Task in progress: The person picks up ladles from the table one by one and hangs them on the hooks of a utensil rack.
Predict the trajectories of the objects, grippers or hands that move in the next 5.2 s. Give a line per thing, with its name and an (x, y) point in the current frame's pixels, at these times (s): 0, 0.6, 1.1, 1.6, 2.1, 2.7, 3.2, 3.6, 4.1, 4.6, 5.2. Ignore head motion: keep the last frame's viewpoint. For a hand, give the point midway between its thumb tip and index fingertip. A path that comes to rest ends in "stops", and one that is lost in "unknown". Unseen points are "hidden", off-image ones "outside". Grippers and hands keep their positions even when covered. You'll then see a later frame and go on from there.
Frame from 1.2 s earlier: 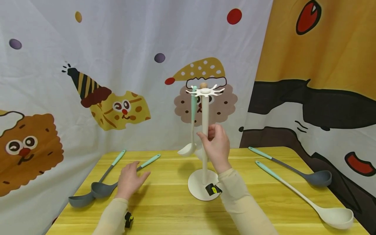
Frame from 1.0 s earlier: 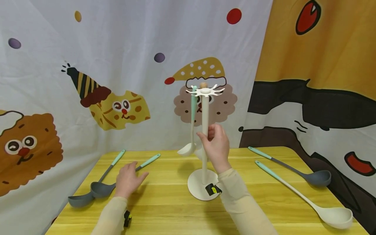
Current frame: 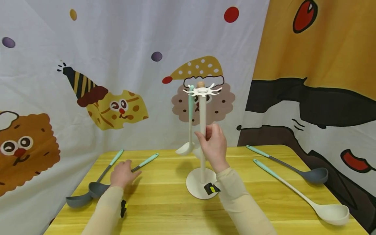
gray spoon with mint handle: (135, 169) (135, 169) (133, 170) (132, 171) (132, 170) (133, 171) (135, 167) (139, 164) (144, 160) (149, 155) (154, 145)
left hand: (136, 169) (135, 170) (132, 173) (131, 176) (130, 176) (129, 175) (132, 172) (138, 168) (144, 162) (150, 158) (155, 150)

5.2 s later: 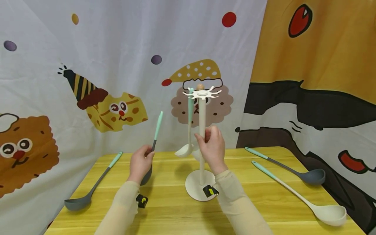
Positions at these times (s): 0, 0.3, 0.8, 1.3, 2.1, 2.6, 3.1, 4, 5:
gray spoon with mint handle: (153, 146) (156, 142) (159, 138) (162, 134) (167, 131) (171, 130) (174, 131) (181, 131) (185, 133)
left hand: (154, 152) (157, 148) (160, 144) (164, 141) (170, 138) (173, 137) (176, 138) (183, 139) (187, 141)

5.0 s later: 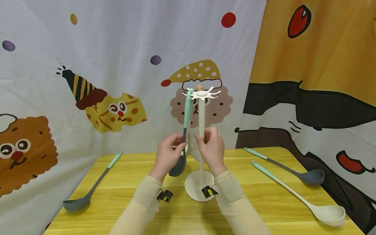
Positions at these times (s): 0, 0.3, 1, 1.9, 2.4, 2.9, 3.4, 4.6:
left hand: (187, 141) (187, 141) (183, 144) (178, 151) (170, 154) (161, 157) (155, 158) (135, 162)

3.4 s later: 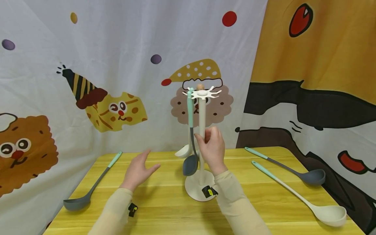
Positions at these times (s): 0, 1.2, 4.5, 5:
left hand: (155, 157) (135, 161) (96, 186) unknown

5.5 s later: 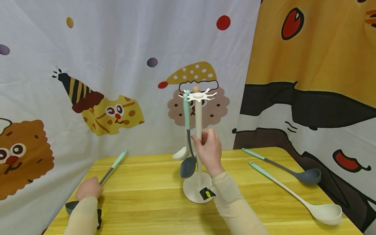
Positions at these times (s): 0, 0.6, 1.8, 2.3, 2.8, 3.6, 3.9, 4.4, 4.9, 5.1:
gray ladle with mint handle: (103, 180) (111, 174) (127, 156) (135, 149) (142, 144) (151, 141) (156, 141) (163, 142) (167, 143) (169, 143)
left hand: (97, 188) (108, 183) (124, 167) (133, 160) (142, 157) (152, 155) (155, 156) (162, 157) (167, 158) (168, 158)

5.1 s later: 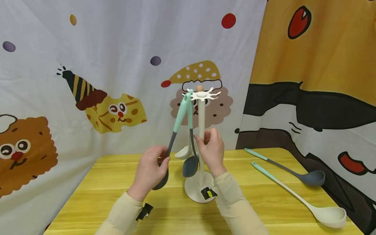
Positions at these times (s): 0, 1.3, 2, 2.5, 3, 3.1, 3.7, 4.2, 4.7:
gray ladle with mint handle: (172, 142) (186, 145) (191, 144) stops
left hand: (171, 157) (186, 164) (184, 160) (178, 144) (178, 132) (178, 129) (181, 112) (185, 101) (187, 94)

